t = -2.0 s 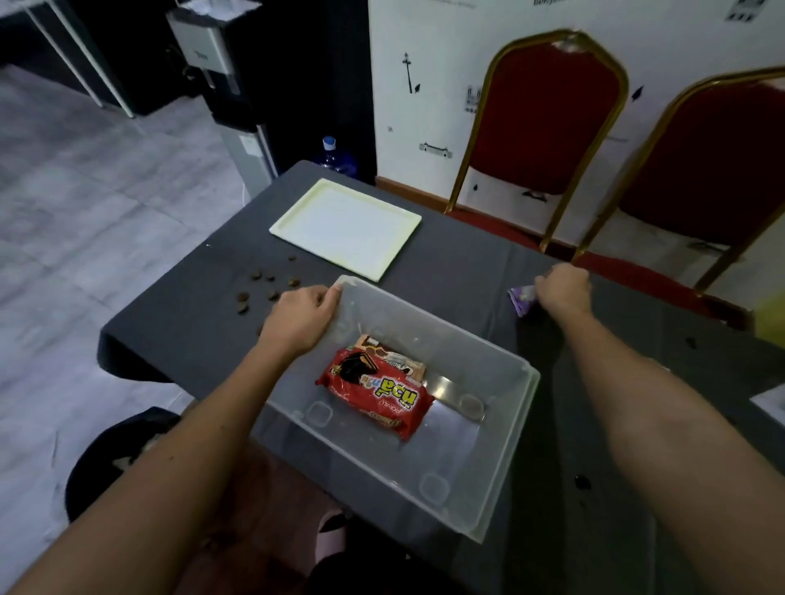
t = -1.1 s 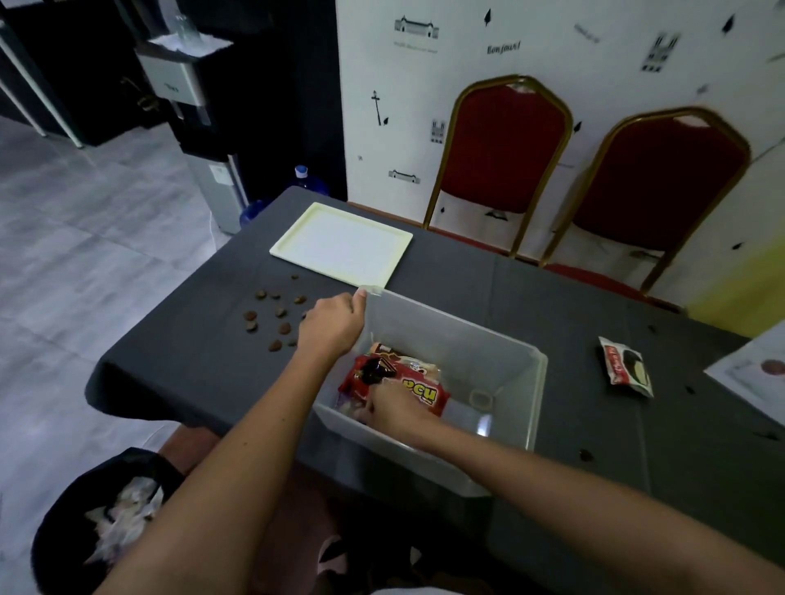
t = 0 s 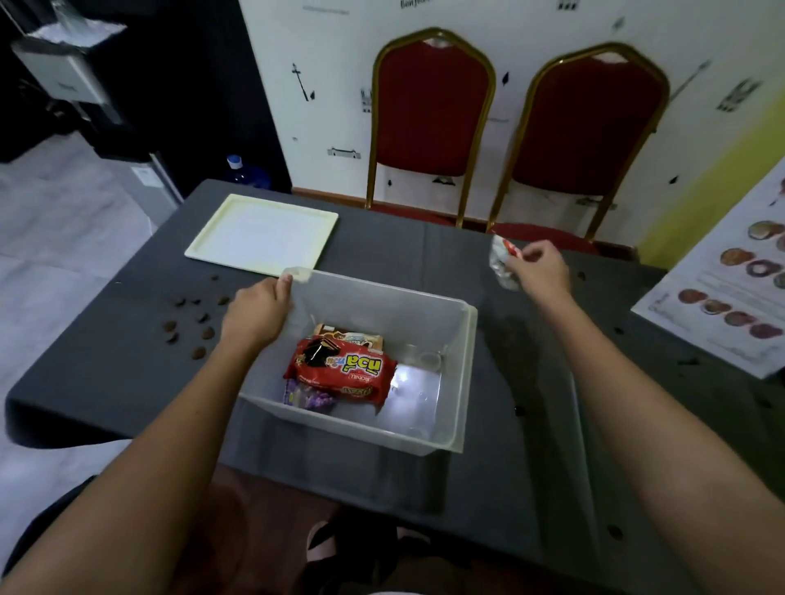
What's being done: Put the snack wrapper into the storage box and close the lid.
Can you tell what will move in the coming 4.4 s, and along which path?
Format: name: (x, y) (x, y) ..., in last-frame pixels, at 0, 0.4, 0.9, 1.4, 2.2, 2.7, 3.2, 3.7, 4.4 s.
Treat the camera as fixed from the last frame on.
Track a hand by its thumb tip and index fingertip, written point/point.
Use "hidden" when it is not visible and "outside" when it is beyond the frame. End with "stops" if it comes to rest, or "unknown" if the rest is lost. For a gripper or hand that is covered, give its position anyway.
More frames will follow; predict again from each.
red and white chocolate pie packet: (505, 261) (386, 415) (396, 414) (404, 419) stops
white lid with pale yellow rim: (263, 236) (263, 236) (263, 236) (263, 236) (247, 211) (330, 216) (366, 309) (370, 332) (370, 338)
left hand: (286, 270)/(283, 294) (285, 273)/(282, 295) (284, 271)/(285, 298) (284, 288)/(280, 281) (266, 221)/(276, 207) (331, 226)/(341, 225) (264, 279)/(266, 282) (270, 288)/(268, 293) (269, 294)/(264, 292)
right hand: (505, 258)/(518, 255) (385, 419)/(391, 405) (417, 424)/(421, 422) (392, 284)/(420, 269) (377, 233)/(403, 236) (393, 208)/(391, 202) (452, 273)/(455, 271) (471, 303)/(478, 299) (474, 308)/(483, 296)

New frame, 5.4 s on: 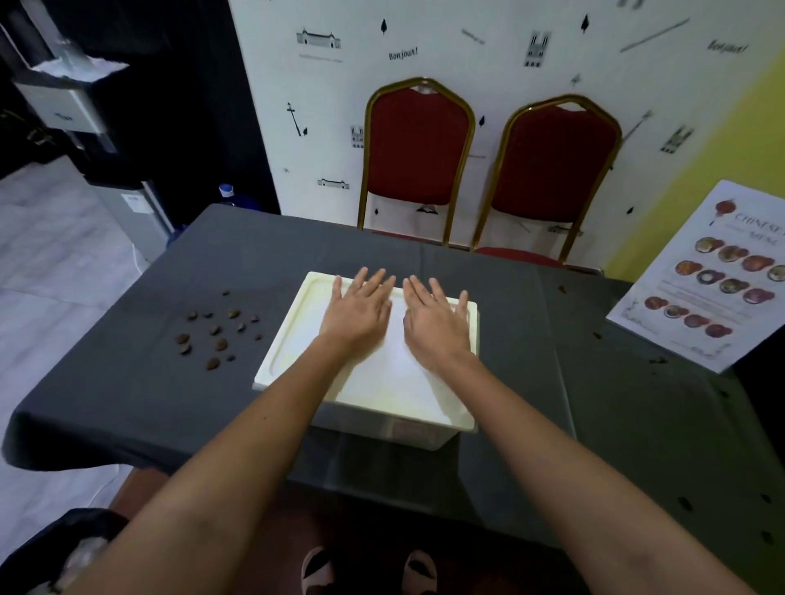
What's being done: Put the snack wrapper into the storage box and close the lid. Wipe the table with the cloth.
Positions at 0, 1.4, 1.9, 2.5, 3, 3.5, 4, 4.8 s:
red and white chocolate pie packet: (415, 417) (415, 417) (408, 404) (398, 388) (293, 256) (282, 261) stops
clear plastic storage box: (374, 393) (374, 393) (374, 393) (351, 353) (258, 222) (256, 229) stops
white lid with pale yellow rim: (374, 347) (381, 345) (371, 349) (350, 302) (253, 187) (250, 195) (244, 192) (244, 192)
left hand: (391, 297)/(391, 272) (284, 329)/(260, 338) (378, 301)/(374, 272) (263, 285)/(260, 305) (171, 176)/(173, 164) (193, 189)/(180, 171) (264, 210)/(254, 194) (640, 401)/(642, 371)
right hand: (408, 307)/(409, 275) (445, 362)/(477, 325) (408, 311)/(429, 277) (436, 273)/(437, 288) (321, 181)/(321, 176) (307, 196)/(325, 174) (304, 213)/(320, 192) (691, 433)/(733, 413)

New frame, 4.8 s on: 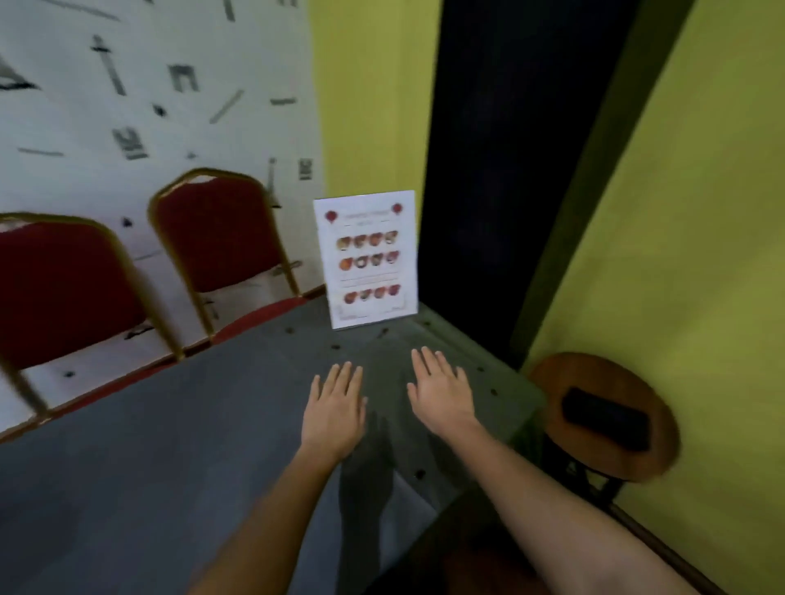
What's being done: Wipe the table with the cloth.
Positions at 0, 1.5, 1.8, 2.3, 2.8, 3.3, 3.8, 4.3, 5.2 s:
black cloth: (605, 418) (602, 384) (550, 342) (243, 426) (86, 507) (36, 586) outside outside outside
left hand: (365, 389)/(356, 362) (575, 393)/(572, 395) (523, 368)/(529, 353) (237, 431)/(231, 422) outside outside outside outside outside
right hand: (408, 379)/(417, 344) (601, 408)/(598, 377) (549, 363)/(539, 340) (276, 426)/(245, 401) (137, 489)/(130, 448) (43, 589)/(41, 542) outside outside outside

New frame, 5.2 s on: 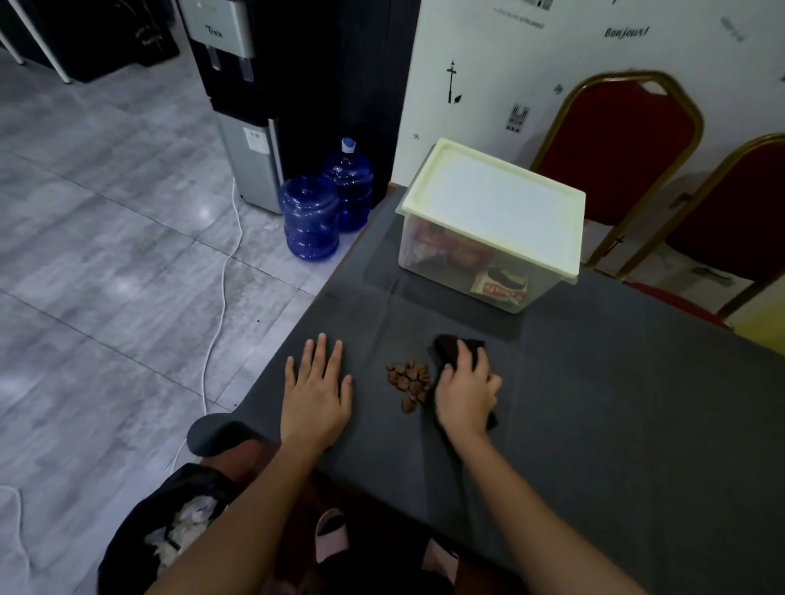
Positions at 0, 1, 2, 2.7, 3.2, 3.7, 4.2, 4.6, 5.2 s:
black cloth: (464, 372) (495, 382) hidden hidden (490, 403) (499, 404) (435, 365) (339, 463) (412, 376)
trash bin with black liner: (169, 530) (169, 530) (182, 554) (204, 555) outside (210, 579) (253, 563) (262, 551) (259, 568)
bunch of brown crumbs: (410, 382) (375, 380) (375, 380) (375, 380) (375, 380) (375, 380) (375, 380) (310, 484) hidden
left hand: (347, 374)/(336, 341) (335, 436)/(305, 412) outside outside outside outside outside outside outside
right hand: (452, 366)/(464, 342) (447, 368)/(463, 336) (221, 532)/(219, 499) (241, 536)/(248, 513) (250, 578)/(241, 565) (440, 367)/(447, 338) (413, 350)/(413, 322) (320, 459)/(302, 432) (388, 376)/(382, 338)

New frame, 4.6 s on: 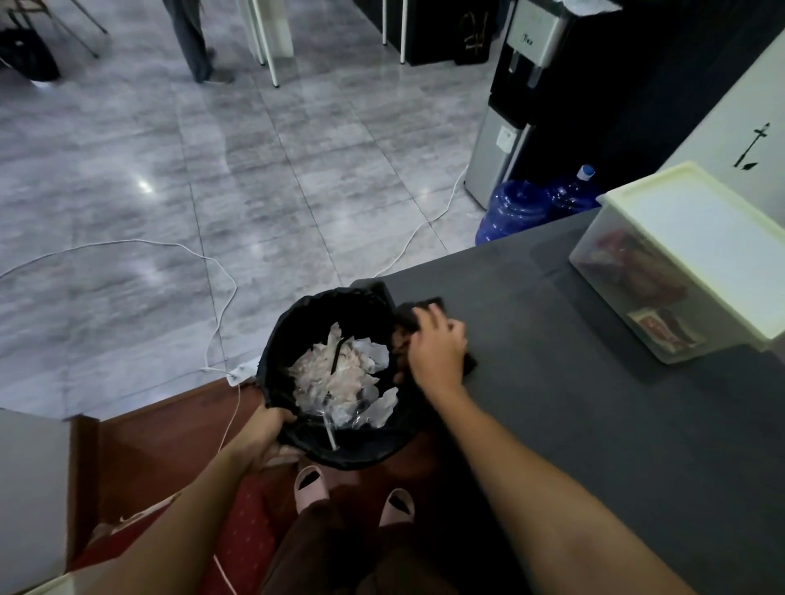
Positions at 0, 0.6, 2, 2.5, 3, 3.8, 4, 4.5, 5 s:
black cloth: (432, 334) (523, 323) hidden hidden (523, 327) (521, 311) (568, 343) outside outside
trash bin with black liner: (343, 375) (335, 381) (307, 373) (310, 356) (310, 356) (310, 356) (310, 356) hidden hidden
bunch of brown crumbs: (400, 350) hidden (311, 384) (295, 368) hidden hidden hidden hidden hidden
left hand: (290, 424)/(292, 406) (282, 427)/(283, 404) (268, 393)/(262, 388) (271, 358)/(259, 340) (337, 280)/(330, 245) (475, 333)/(478, 300) (503, 342)/(513, 310) (657, 568)/(694, 545) outside
right hand: (417, 336)/(416, 316) (501, 324)/(514, 297) (343, 383)/(348, 379) (304, 343)/(310, 325) (380, 278)/(390, 250) (519, 336)/(525, 299) (567, 369)/(583, 334) outside outside

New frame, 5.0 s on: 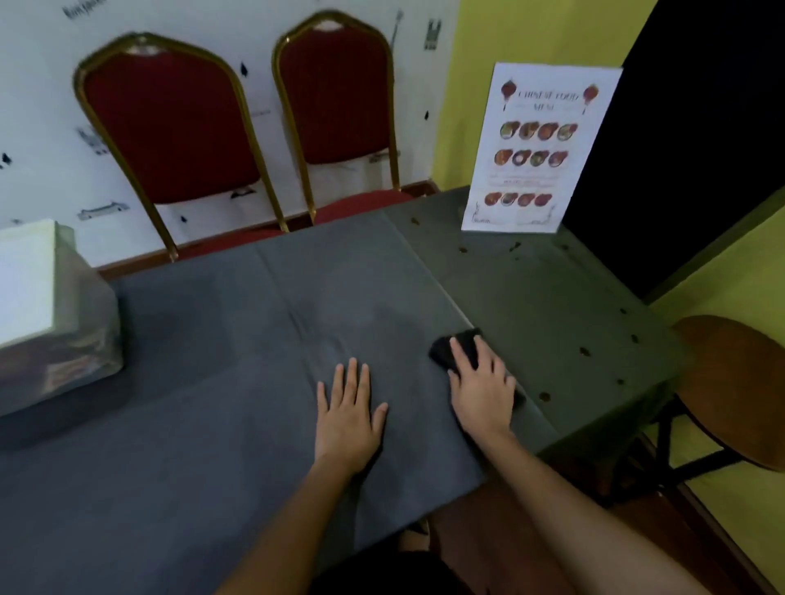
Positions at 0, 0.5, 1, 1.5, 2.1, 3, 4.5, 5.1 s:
black cloth: (470, 362) (455, 377) (434, 371) (426, 352) (484, 410) (597, 351) (650, 328) (627, 305)
left hand: (384, 399)/(361, 363) (382, 401)/(361, 363) (382, 400)/(360, 364) (380, 402)/(361, 367) (412, 402)/(396, 375) (506, 386)/(478, 356) (531, 324)/(510, 297) (490, 289)/(475, 266)
right hand: (450, 385)/(454, 352) (460, 395)/(430, 376) (443, 395)/(412, 371) (427, 378)/(403, 350) (487, 447)/(458, 422) (598, 379)/(567, 351) (653, 341)/(627, 312) (622, 317)/(609, 287)

